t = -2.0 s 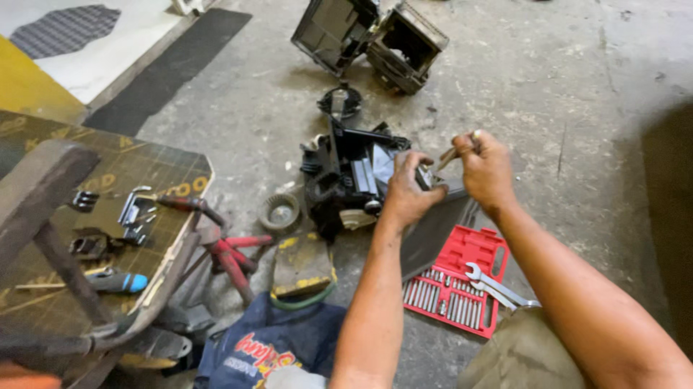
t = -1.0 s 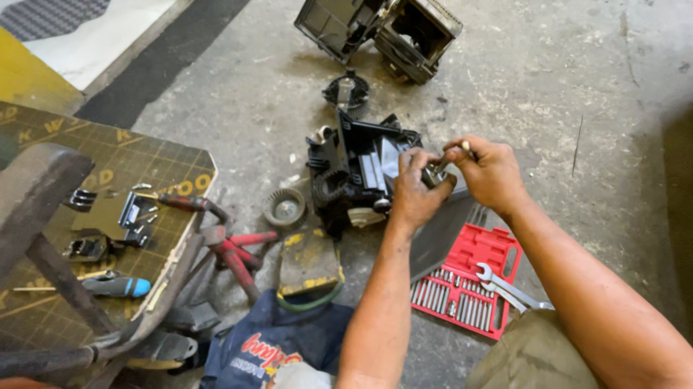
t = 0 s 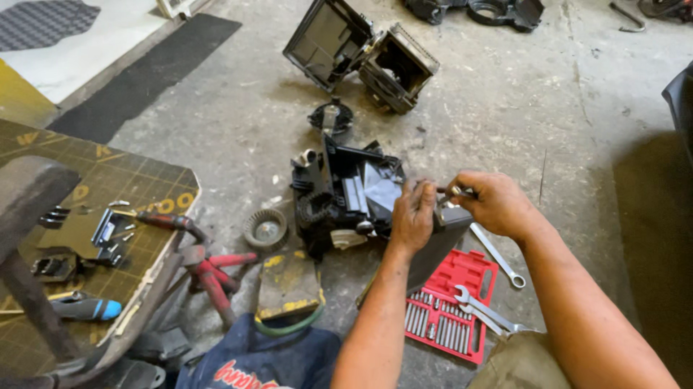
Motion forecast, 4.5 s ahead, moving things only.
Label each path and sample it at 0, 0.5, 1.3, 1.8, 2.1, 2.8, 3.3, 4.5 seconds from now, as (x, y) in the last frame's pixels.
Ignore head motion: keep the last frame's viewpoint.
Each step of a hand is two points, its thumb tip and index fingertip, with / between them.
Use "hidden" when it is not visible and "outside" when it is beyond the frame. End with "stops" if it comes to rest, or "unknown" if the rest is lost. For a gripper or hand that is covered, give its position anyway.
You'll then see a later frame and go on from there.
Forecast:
small combination wrench: (463, 193) (444, 200) (454, 191) (447, 194) (449, 194) (668, 77) (650, 76) (612, 105)
long hex bit: (442, 190) (426, 195) (436, 192) (428, 193) (431, 193) (442, 182) (433, 180) (440, 177)
left hand: (431, 187)/(437, 187) (410, 191)/(422, 191) (431, 189)/(432, 190) (434, 200)/(430, 191) (435, 200)/(432, 190) (433, 194)/(430, 185) (427, 191)/(422, 182) (431, 188)/(428, 180)
right hand: (456, 198)/(455, 191) (436, 205)/(432, 190) (445, 197)/(445, 189) (441, 196)/(439, 188) (441, 197)/(440, 176) (594, 123)/outside (578, 115)/(692, 22) (601, 95)/(637, 68)

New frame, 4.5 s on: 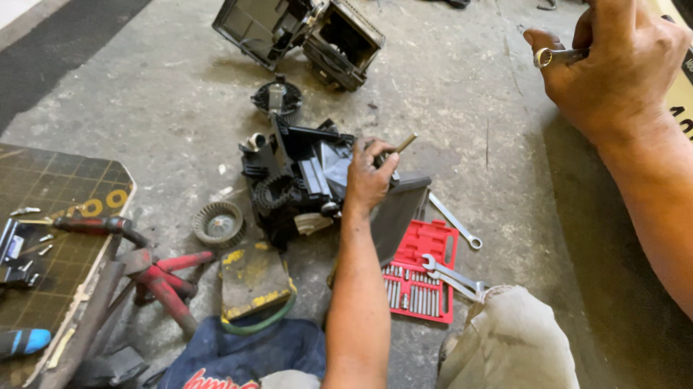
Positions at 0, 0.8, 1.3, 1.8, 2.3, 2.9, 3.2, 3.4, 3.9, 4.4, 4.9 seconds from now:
small combination wrench: (565, 56) (557, 44) (427, 117) (411, 138) (505, 88) (397, 151) (458, 94) (411, 125) (421, 136) stops
right hand: (554, 48)/(588, 17) (550, 48)/(580, 50) (408, 120)/(417, 112) (397, 139)/(395, 143) (482, 87)/(483, 75) (422, 145)/(406, 110) (443, 131)/(437, 94) (434, 133)/(417, 103) (424, 143)/(414, 133) (421, 143)/(418, 143) (414, 141)/(425, 146)

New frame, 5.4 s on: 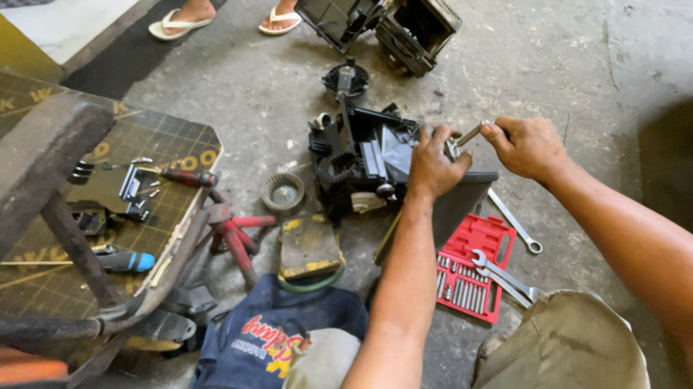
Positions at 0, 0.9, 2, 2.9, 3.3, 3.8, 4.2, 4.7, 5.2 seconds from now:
grey evaporator core with valve block: (455, 205) (459, 197) (456, 197) (467, 216) (471, 214) stops
small combination wrench: (492, 126) (495, 120) (488, 119) (500, 126) (506, 132) (501, 139) (498, 139) (495, 139) (505, 129)
long hex bit: (469, 136) (473, 132) (465, 131) (473, 141) (479, 147) (481, 145) (474, 148) (474, 148) (486, 145)
left hand: (472, 151)/(458, 130) (475, 149)/(462, 130) (466, 144)/(452, 131) (477, 157)/(464, 140) (485, 164)/(473, 140) (487, 159)/(474, 142) (489, 155)/(474, 141) (492, 153)/(479, 140) (484, 149)/(477, 150)
right hand: (483, 128)/(496, 137) (488, 123)/(494, 128) (478, 123)/(488, 131) (489, 125)/(489, 139) (492, 136)/(484, 146) (483, 148)/(482, 149) (481, 149)/(481, 151) (482, 146)/(481, 151) (503, 131)/(502, 124)

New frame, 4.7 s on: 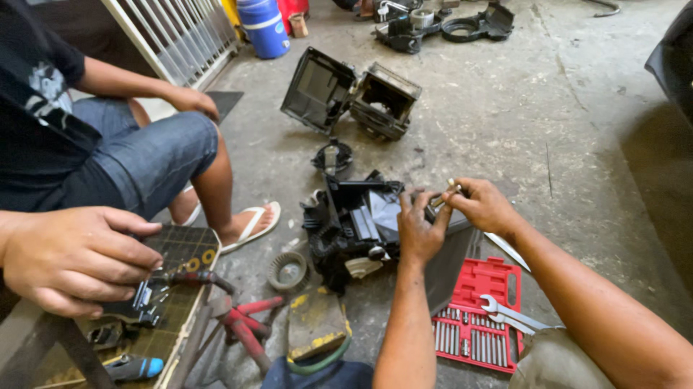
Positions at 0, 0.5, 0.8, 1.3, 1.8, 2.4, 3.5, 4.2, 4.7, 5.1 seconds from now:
small combination wrench: (457, 188) (461, 179) (483, 155) (482, 150) (460, 176) (455, 175) (500, 138) (459, 182) (463, 190) (460, 190)
long hex bit: (441, 199) (446, 197) (450, 191) (444, 190) (440, 191) (443, 191) (423, 190) (427, 191) (441, 196) (444, 195)
left hand: (450, 204)/(437, 193) (443, 200)/(440, 202) (440, 200)/(437, 203) (434, 200)/(433, 202) (432, 201)/(431, 203) (438, 200)/(435, 198) (420, 199)/(419, 201) (423, 199)/(423, 201) (436, 203)/(434, 204) (441, 201)/(435, 202)
right hand: (446, 196)/(448, 200) (458, 181)/(457, 174) (478, 171)/(472, 151) (480, 173)/(473, 150) (451, 186)/(452, 177) (461, 182)/(456, 169) (493, 170)/(488, 135) (461, 189)/(455, 174) (463, 193)/(456, 187) (455, 193)/(462, 192)

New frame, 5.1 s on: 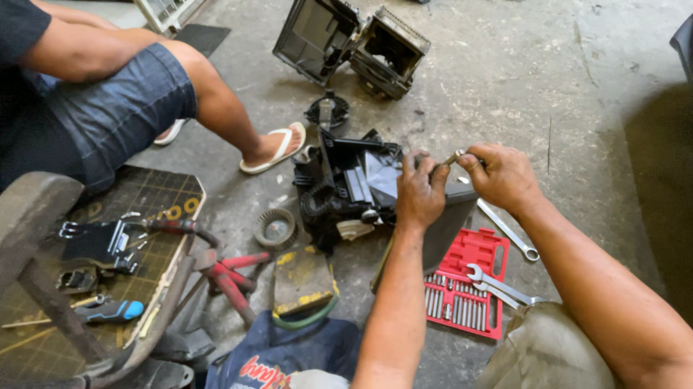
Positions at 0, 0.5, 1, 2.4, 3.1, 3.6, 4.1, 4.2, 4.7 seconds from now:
grey evaporator core with valve block: (444, 227) (444, 218) (436, 220) (439, 226) (443, 219) (444, 217) (454, 197) stops
small combination wrench: (467, 157) (491, 137) hidden hidden (485, 136) (484, 135) (501, 127) stops
long hex bit: (449, 160) (459, 155) (439, 150) (442, 155) (453, 157) (450, 155) (467, 153) (471, 156) (465, 156)
left hand: (447, 166)/(439, 167) (452, 163)/(443, 164) (436, 156)/(429, 158) (442, 169)/(431, 162) (458, 171)/(443, 152) (457, 167)/(443, 148) (468, 165)/(454, 149) (469, 167)/(457, 150) (469, 166)/(452, 159)
right hand: (462, 159)/(468, 159) (498, 131)/(492, 148) (692, 129)/outside (667, 61)/(666, 36) (461, 138)/(456, 142) (463, 135)/(459, 139) (481, 128)/(475, 132) stops

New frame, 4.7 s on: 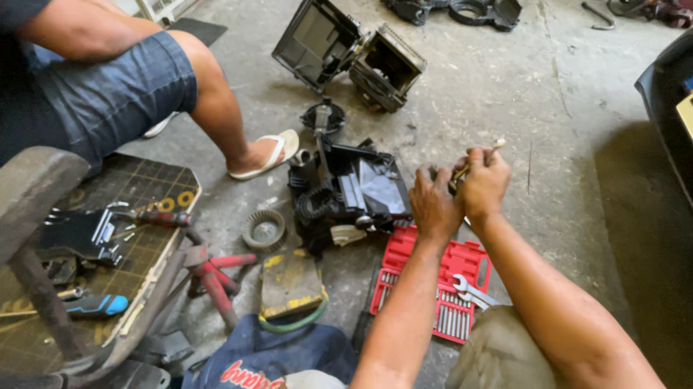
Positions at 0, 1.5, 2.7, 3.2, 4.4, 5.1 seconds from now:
grey evaporator core with valve block: (455, 211) (445, 222) (443, 239) (327, 268) (305, 255) (406, 227)
small combination wrench: (494, 149) (481, 154) (506, 194) hidden hidden hidden
long hex bit: (460, 172) (452, 172) (485, 215) hidden hidden hidden
large open-end wrench: (476, 293) (476, 293) (476, 293) (476, 293) (476, 293) (507, 330)
silver open-end wrench: (474, 299) (474, 299) (474, 299) (474, 299) hidden (496, 317)
left hand: (466, 181)/(450, 173) (462, 187)/(440, 172) (460, 205)/(436, 168) (300, 244)/(237, 226) (286, 240)/(217, 219) (374, 207)/(326, 188)
right hand: (474, 148)/(467, 152) (467, 155)/(453, 155) (490, 201)/(485, 205) (405, 298)/(395, 294) (436, 280)/(431, 270) (511, 344)/(514, 334)

